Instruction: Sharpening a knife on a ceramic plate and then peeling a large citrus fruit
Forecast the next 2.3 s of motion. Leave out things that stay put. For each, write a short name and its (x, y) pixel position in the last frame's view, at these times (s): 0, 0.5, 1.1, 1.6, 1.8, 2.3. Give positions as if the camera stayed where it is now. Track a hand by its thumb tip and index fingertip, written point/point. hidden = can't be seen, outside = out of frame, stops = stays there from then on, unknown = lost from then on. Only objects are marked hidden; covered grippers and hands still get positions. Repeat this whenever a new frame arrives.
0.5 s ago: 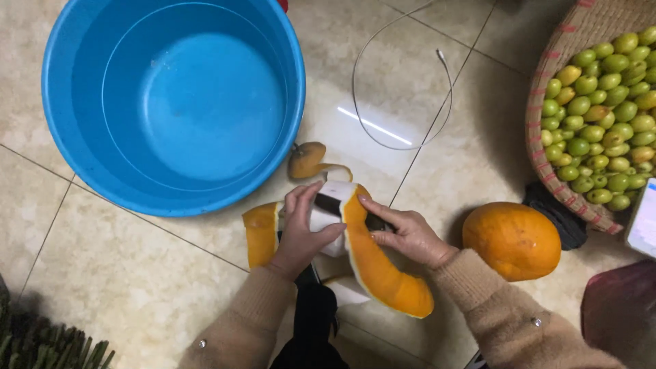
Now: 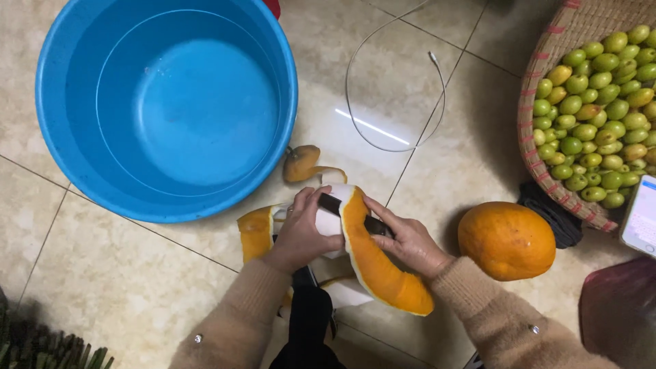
dark-bladed knife: (358, 217) (381, 224) (348, 209) (366, 239) (365, 234) (363, 224)
left hand: (348, 242)/(330, 187) (344, 253)/(325, 200) (325, 223)/(300, 180) (350, 248)/(334, 203) (348, 240)/(330, 202) (352, 249)/(329, 210)
right hand: (371, 241)/(366, 198) (384, 238)/(374, 208) (360, 233)/(353, 196) (373, 263)/(377, 223) (367, 258)/(371, 219) (368, 247)/(369, 213)

